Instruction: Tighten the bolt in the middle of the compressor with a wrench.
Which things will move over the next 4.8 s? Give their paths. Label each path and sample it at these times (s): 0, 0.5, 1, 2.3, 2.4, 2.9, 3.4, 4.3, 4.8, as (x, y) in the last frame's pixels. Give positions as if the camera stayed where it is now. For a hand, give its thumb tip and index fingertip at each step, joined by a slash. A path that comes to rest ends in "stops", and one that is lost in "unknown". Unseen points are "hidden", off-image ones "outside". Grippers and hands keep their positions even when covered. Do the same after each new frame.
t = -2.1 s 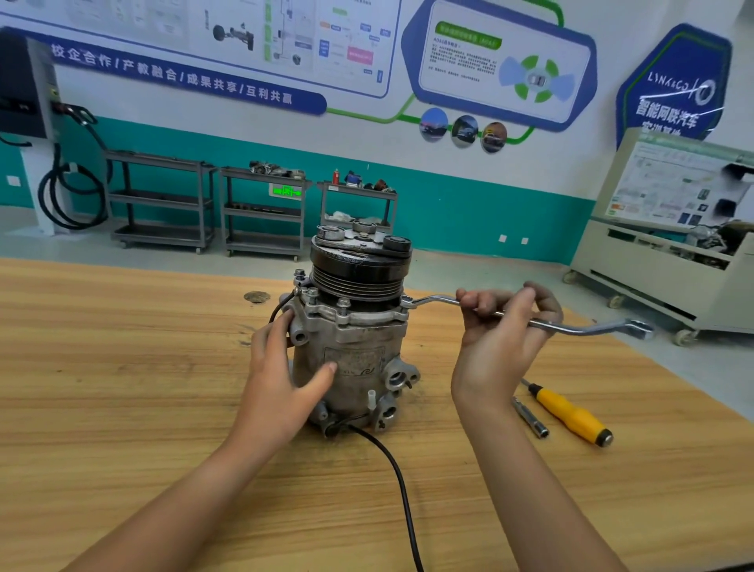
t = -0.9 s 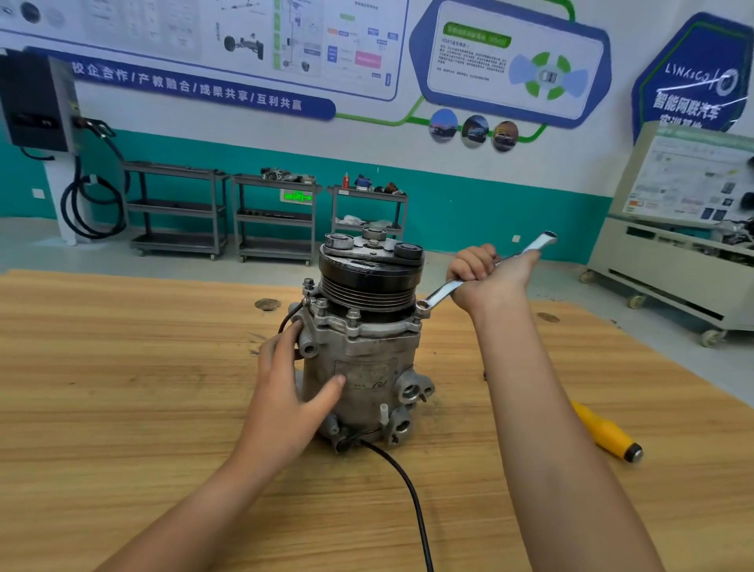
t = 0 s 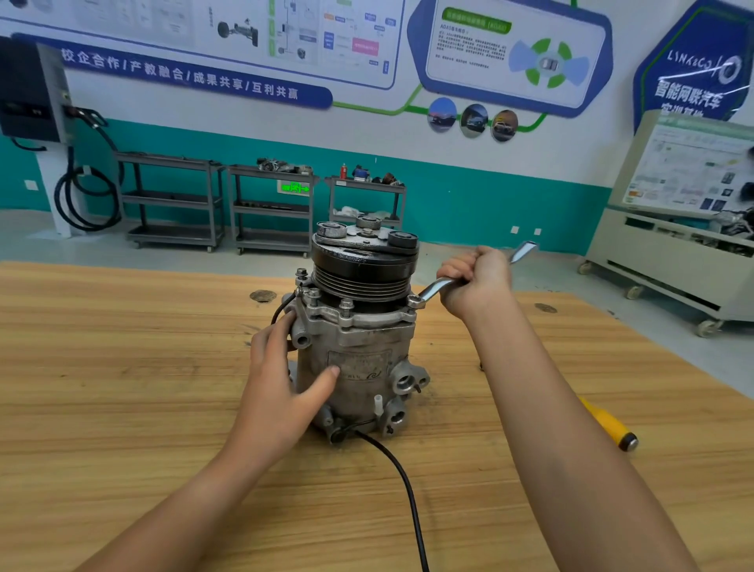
silver offset ring wrench: (475, 274) (528, 312) (516, 363) (298, 307) (294, 288) (519, 248) (469, 265) (537, 327) (527, 364)
left hand: (335, 363)/(297, 301) (335, 363)/(295, 300) (334, 364)/(294, 301) (310, 392)/(304, 348) (329, 364)/(320, 342) (334, 362)/(298, 299) stops
right hand: (466, 250)/(479, 259) (531, 268)/(514, 261) (474, 300)/(424, 318) (237, 281)/(267, 316) (235, 255)/(270, 297) (573, 197)/(552, 222) (482, 222)/(494, 239) (574, 283)/(558, 318) (538, 310)/(490, 351)

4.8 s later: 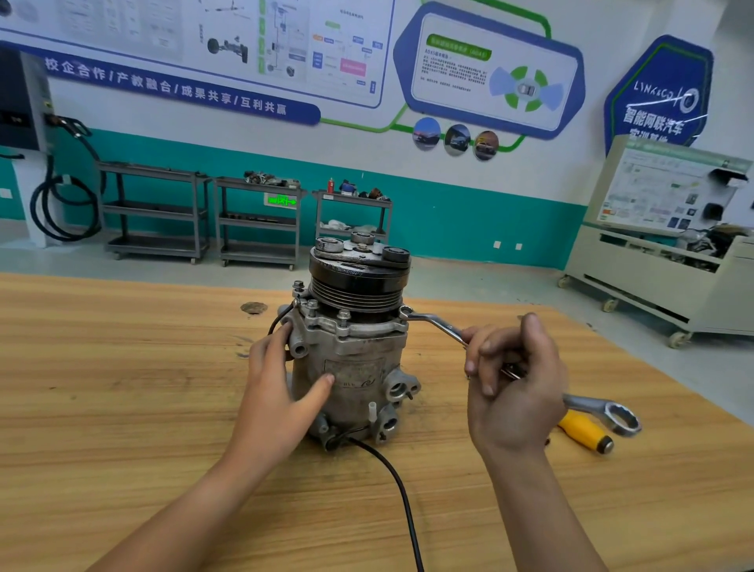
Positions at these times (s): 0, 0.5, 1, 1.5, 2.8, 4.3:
silver offset ring wrench: (512, 368) (523, 327) (482, 278) (468, 294) (467, 275) (501, 343)
right hand: (521, 319)/(479, 357) (534, 272)/(514, 302) (506, 221)/(475, 228) (478, 255)/(471, 265) (514, 248)/(483, 256) (572, 348)/(458, 324)

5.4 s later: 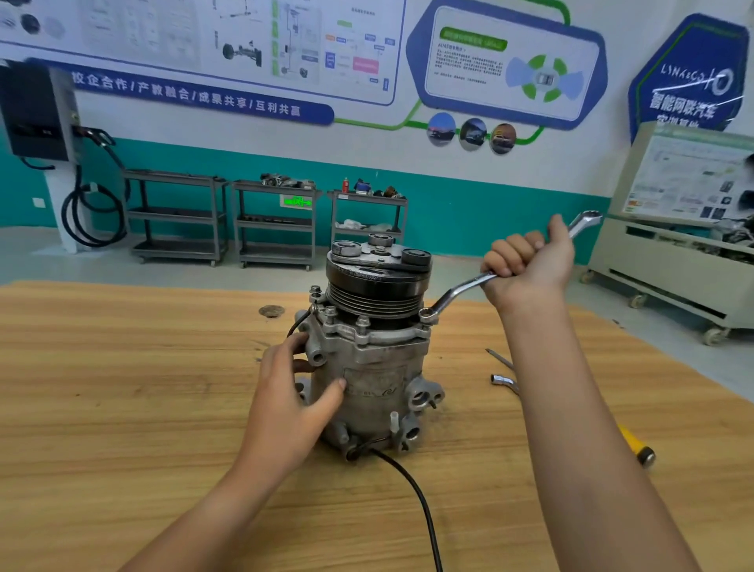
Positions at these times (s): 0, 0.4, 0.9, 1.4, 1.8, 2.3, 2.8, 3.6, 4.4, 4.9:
silver offset ring wrench: (511, 267) (474, 241) (476, 294) (474, 228) (492, 235) (475, 281) (526, 303) (553, 253) (467, 273) (478, 278)
right hand: (550, 214)/(541, 249) (478, 189)/(486, 210) (482, 263)/(504, 282) (490, 168)/(479, 198) (525, 173)/(485, 223) (483, 245)/(486, 261) (527, 270)/(522, 281) (635, 209)/(524, 224) (477, 237)/(466, 249) (470, 254)/(480, 263)

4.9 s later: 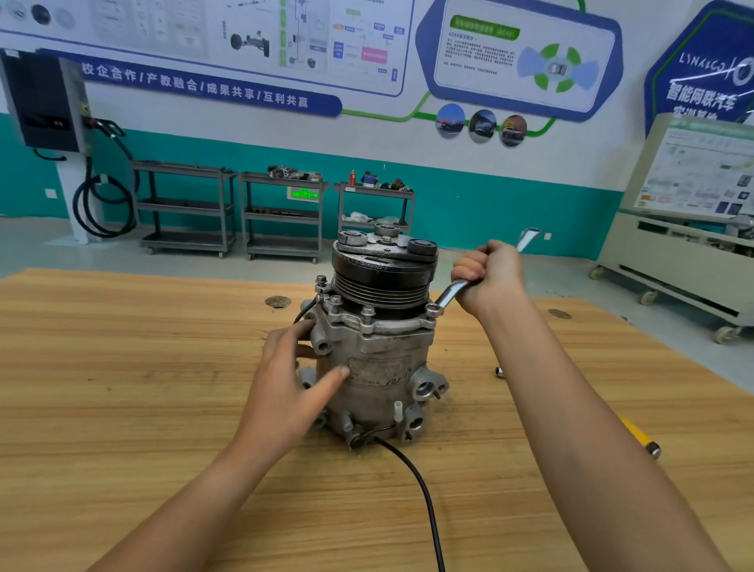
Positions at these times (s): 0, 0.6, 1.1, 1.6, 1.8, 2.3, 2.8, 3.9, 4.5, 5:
silver offset ring wrench: (484, 270) (552, 307) (503, 377) (565, 320) (566, 334) (554, 349) (537, 358) (518, 268) (496, 273) (558, 331)
left hand: (344, 363)/(316, 310) (345, 372)/(315, 317) (343, 372)/(318, 319) (346, 369)/(318, 316) (346, 370)/(318, 315) (345, 369)/(317, 314) (355, 385)/(336, 345) (357, 381)/(298, 294) (356, 380)/(305, 305) (356, 380)/(302, 310)
right hand: (476, 246)/(486, 255) (550, 271)/(546, 279) (503, 307)/(462, 294) (557, 255)/(495, 291) (542, 262)/(497, 299) (514, 273)/(472, 303) (499, 276)/(462, 306) (524, 240)/(510, 247) (476, 257)/(490, 259) (525, 269)/(510, 295)

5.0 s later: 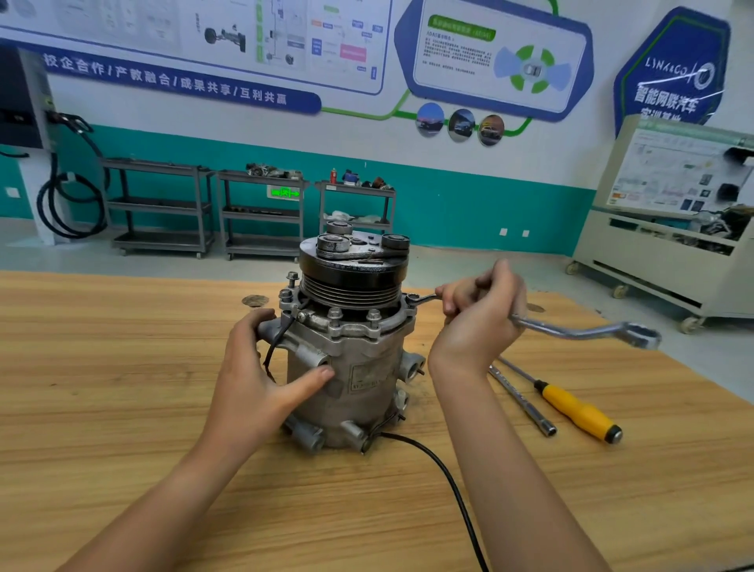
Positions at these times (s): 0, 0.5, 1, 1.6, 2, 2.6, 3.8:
silver offset ring wrench: (522, 321) (488, 285) (449, 258) (440, 256) (418, 250) (462, 275) (565, 258)
right hand: (491, 262)/(477, 287) (472, 225)/(423, 261) (433, 235)/(443, 240) (420, 238)/(432, 239) (392, 232)/(407, 233) (447, 260)/(463, 261) (540, 204)/(477, 236)

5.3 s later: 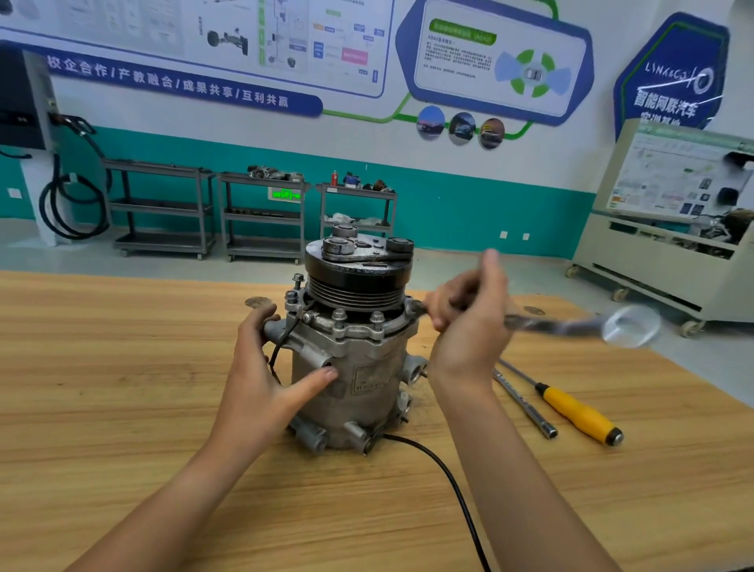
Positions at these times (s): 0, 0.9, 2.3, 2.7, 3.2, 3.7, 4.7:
silver offset ring wrench: (522, 322) (436, 266) (573, 236) (465, 269) (464, 282) (539, 332) (423, 263)
right hand: (484, 251)/(455, 298) (416, 242)/(438, 252) (559, 201)/(524, 236) (454, 244)/(464, 255) (449, 257)/(466, 267) (516, 269)/(483, 308) (414, 237)/(419, 246)

